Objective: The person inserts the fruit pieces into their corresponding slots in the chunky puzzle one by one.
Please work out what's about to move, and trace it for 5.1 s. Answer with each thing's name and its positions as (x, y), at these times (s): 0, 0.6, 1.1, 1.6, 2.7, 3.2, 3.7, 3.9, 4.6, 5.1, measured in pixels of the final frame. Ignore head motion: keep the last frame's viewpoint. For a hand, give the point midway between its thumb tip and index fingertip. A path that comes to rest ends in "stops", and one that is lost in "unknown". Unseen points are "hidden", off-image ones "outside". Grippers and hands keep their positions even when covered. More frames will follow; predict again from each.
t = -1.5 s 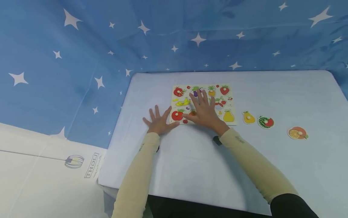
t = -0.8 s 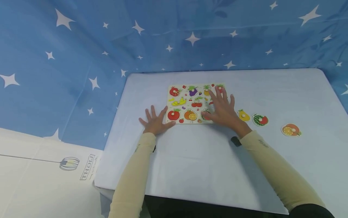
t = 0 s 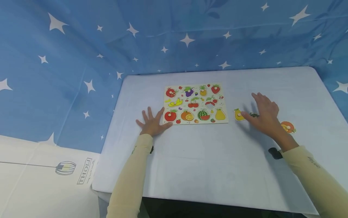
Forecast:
orange fruit puzzle piece: (287, 127) (287, 127) (282, 127) (281, 123) (235, 109) (212, 109) (195, 111) (190, 112) (184, 115) (184, 115)
right hand: (250, 103) (295, 114) (300, 123) (296, 118) (244, 100) (218, 100) (199, 102) (194, 103) (187, 106) (186, 107)

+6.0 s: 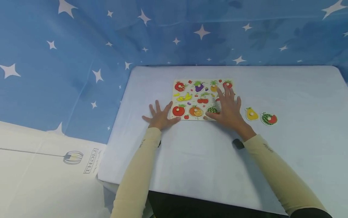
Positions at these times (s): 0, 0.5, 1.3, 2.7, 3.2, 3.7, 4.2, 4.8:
watermelon puzzle piece: (269, 119) (269, 119) (269, 119) (256, 111) (232, 110) (215, 111) stops
right hand: (215, 100) (241, 101) (272, 115) (261, 105) (236, 104) (218, 107) (214, 107) (216, 103)

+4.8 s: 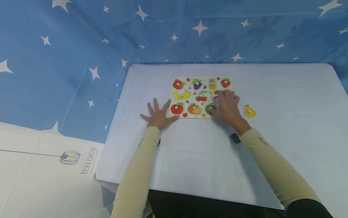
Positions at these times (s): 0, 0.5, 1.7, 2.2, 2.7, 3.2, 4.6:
yellow pear puzzle piece: (249, 111) (249, 111) (249, 111) (250, 111) (248, 110) (237, 109) (229, 110)
right hand: (215, 101) (219, 94) (253, 105) (254, 106) (252, 105) (242, 103) (232, 105)

